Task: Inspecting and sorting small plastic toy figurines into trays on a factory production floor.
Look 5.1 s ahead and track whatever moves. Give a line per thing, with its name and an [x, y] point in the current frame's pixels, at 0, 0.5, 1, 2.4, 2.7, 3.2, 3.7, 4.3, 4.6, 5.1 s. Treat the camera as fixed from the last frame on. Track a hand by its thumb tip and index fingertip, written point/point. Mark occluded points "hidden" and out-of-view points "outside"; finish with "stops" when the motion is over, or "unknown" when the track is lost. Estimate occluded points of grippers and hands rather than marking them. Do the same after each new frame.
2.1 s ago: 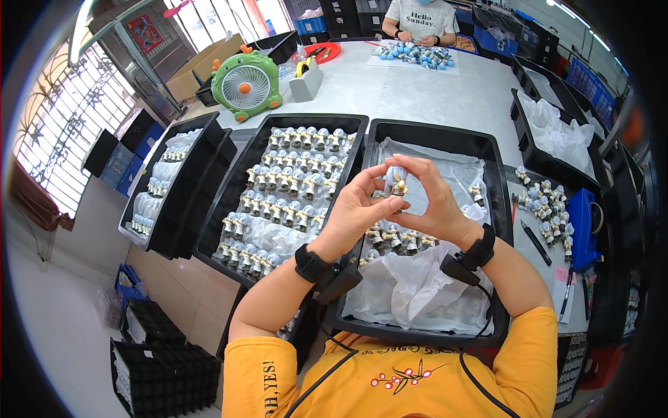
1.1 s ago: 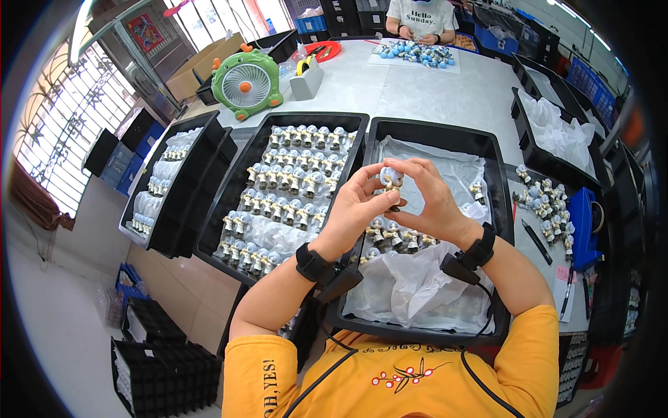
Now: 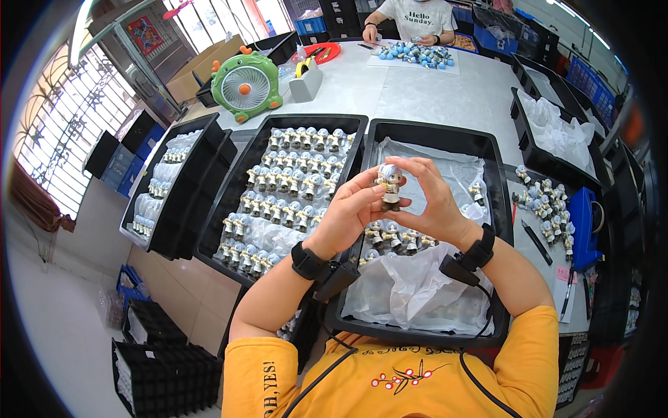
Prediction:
blue-haired toy figurine: [389, 187] [393, 185] [396, 191] [393, 192] [321, 156] [246, 210] [248, 221] [252, 229] stops
blue-haired toy figurine: hidden hidden hidden hidden [384, 199] [384, 199] [390, 200] [389, 193] [387, 170] [386, 181]
left hand: [381, 187]/[397, 166] [378, 184]/[390, 164] [385, 186]/[394, 175] [380, 181]/[402, 170] [303, 146]/[323, 140] [255, 217]/[251, 202] [255, 230]/[253, 219] [390, 205]/[392, 191] [369, 172]/[367, 159] [371, 180]/[383, 172]
right hand: [394, 210]/[396, 160] [395, 209]/[398, 159] [392, 214]/[394, 163] [390, 225]/[397, 159] [403, 184]/[410, 146] [403, 205]/[400, 185] [393, 217]/[392, 188] [392, 199]/[384, 176] [384, 187]/[382, 156] [387, 200]/[385, 161]

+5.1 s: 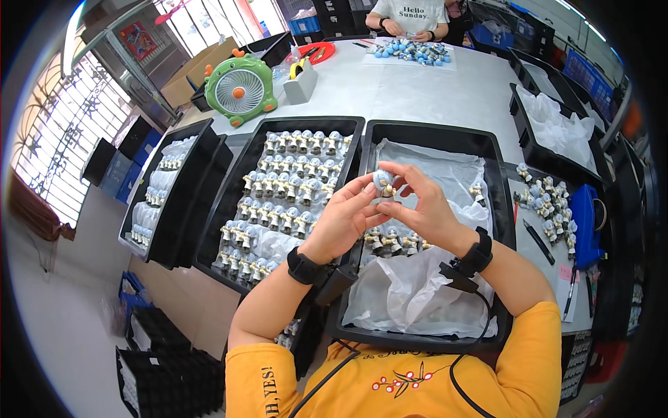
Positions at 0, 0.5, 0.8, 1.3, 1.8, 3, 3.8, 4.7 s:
left hand: [369, 185]/[381, 176] [369, 181]/[385, 171] [369, 182]/[386, 171] [370, 181]/[386, 172] [374, 183]/[387, 175] [380, 190]/[386, 177] [396, 208]/[378, 173] [384, 195]/[383, 168]
right hand: [386, 206]/[383, 165] [379, 225]/[383, 164] [381, 224]/[385, 168] [381, 224]/[385, 168] [380, 223]/[385, 171] [380, 224]/[381, 172] [377, 226]/[377, 178] [378, 220]/[383, 169]

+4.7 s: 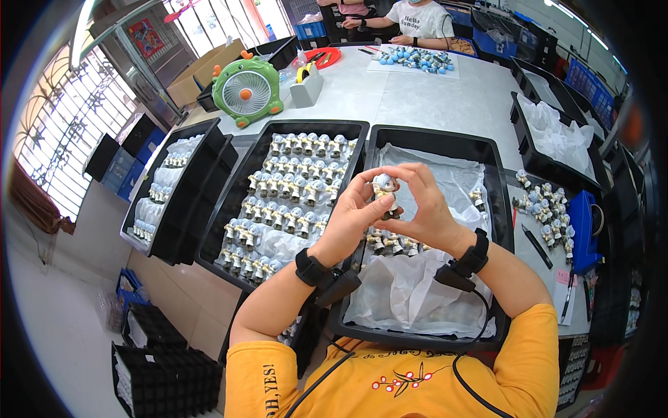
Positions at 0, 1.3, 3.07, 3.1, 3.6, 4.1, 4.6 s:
blue-haired toy figurine: [385, 195] [388, 190] [374, 207] stops
left hand: [389, 195]/[387, 170] [377, 186]/[389, 168] [381, 179]/[404, 181] [380, 179]/[403, 181] [381, 179]/[401, 182] [384, 184]/[400, 185] [384, 187]/[400, 185]

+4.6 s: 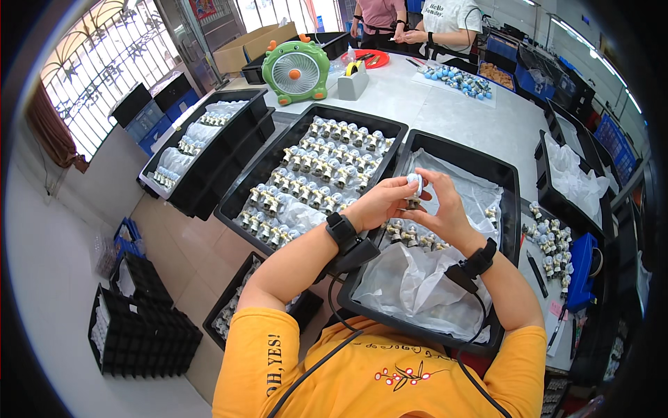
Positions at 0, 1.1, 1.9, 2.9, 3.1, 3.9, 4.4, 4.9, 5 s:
blue-haired toy figurine: [413, 190] [413, 191] [406, 182] [290, 200] [289, 197] [289, 208] stops
blue-haired toy figurine: [409, 235] [409, 235] [409, 235] [409, 235] [409, 235] [411, 229] [422, 191] stops
left hand: [414, 183]/[427, 185] [415, 181]/[425, 187] [408, 174]/[412, 175] [291, 210]/[291, 193] [288, 210]/[288, 194] [422, 201]/[425, 192] [418, 185]/[419, 178] [418, 183]/[421, 183] [418, 184]/[421, 184]
right hand: [410, 214]/[420, 171] [409, 215]/[419, 172] [413, 208]/[423, 170] [411, 209]/[413, 191] [408, 231]/[406, 214] [404, 243]/[406, 221] [417, 200]/[422, 179] stops

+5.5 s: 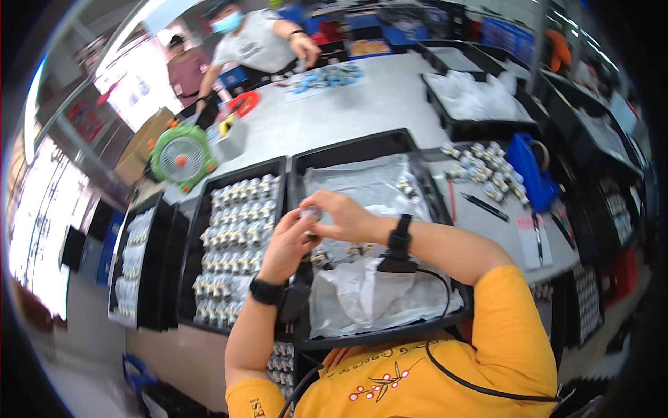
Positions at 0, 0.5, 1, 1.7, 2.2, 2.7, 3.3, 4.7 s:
blue-haired toy figurine: [311, 219] [317, 223] [318, 228] [342, 253] [338, 258] [341, 256] [339, 254] hidden
pink and white notepad: [534, 240] [534, 240] [534, 240] [534, 240] [534, 240] [533, 242] [536, 240] [264, 234]
black ballpoint pen: [538, 237] [538, 237] [538, 237] [534, 228] [531, 222] [494, 254] [494, 254] hidden
left hand: [306, 216]/[312, 208] [302, 217]/[310, 212] [318, 225]/[320, 213] [350, 264]/[351, 242] [342, 271]/[344, 251] [343, 271]/[343, 251] [345, 261]/[342, 241] [233, 210]/[297, 183]
right hand: [313, 226]/[307, 207] [308, 229]/[304, 211] [345, 200]/[336, 181] [531, 224]/[535, 215] [533, 230]/[536, 218] [535, 247]/[553, 232] [541, 241]/[544, 239] [320, 265]/[298, 220]

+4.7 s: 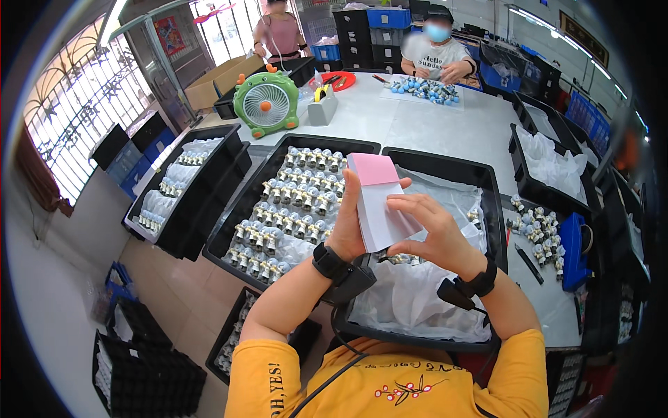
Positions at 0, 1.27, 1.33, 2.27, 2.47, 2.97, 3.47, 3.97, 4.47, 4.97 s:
pink and white notepad: [382, 202] [405, 181] [403, 181] [395, 187] [397, 188] [411, 177] [451, 126] [463, 119] stops
left hand: [338, 169]/[398, 172] [370, 178]/[368, 166] [376, 181]/[363, 165] [353, 181]/[361, 182] [357, 185]/[366, 184] [361, 190]/[371, 191] [370, 188]/[374, 188] [376, 189]/[381, 188] [381, 196]/[385, 191] [383, 198]/[388, 195]
right hand: [393, 253]/[394, 204] [422, 195]/[418, 187] [427, 189]/[421, 185] [431, 189]/[422, 189] [433, 187]/[422, 189] [444, 169]/[436, 169] [459, 121]/[458, 121] [401, 156]/[396, 158] [397, 212]/[389, 211] [395, 217]/[386, 215]

